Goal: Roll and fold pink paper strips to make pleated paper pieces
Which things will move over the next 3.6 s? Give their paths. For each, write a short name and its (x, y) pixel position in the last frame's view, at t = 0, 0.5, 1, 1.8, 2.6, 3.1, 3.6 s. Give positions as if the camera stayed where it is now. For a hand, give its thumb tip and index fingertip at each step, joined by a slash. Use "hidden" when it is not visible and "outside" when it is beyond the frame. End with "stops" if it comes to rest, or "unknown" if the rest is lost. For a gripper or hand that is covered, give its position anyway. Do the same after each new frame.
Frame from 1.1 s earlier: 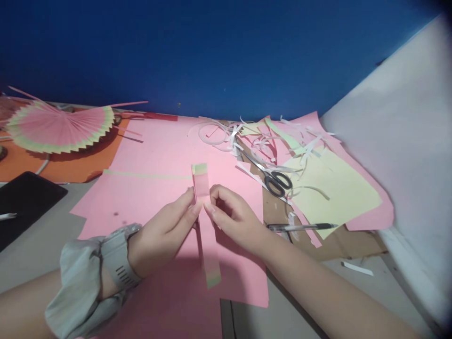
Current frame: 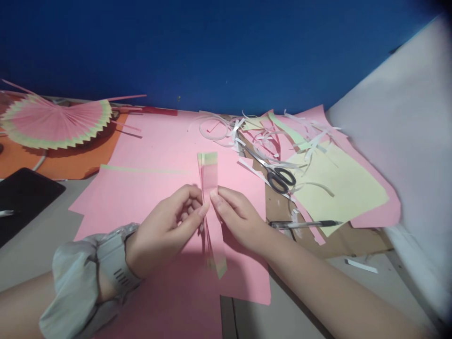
pleated pink paper strip with green ends: (213, 214) (209, 215) (208, 215) (216, 219) (212, 215) (210, 231) (211, 220)
left hand: (209, 204)/(205, 210) (206, 201)/(201, 213) (205, 201)/(201, 215) (218, 212)/(205, 228) (209, 208)/(208, 221) (217, 210)/(224, 231) (219, 216)/(204, 233)

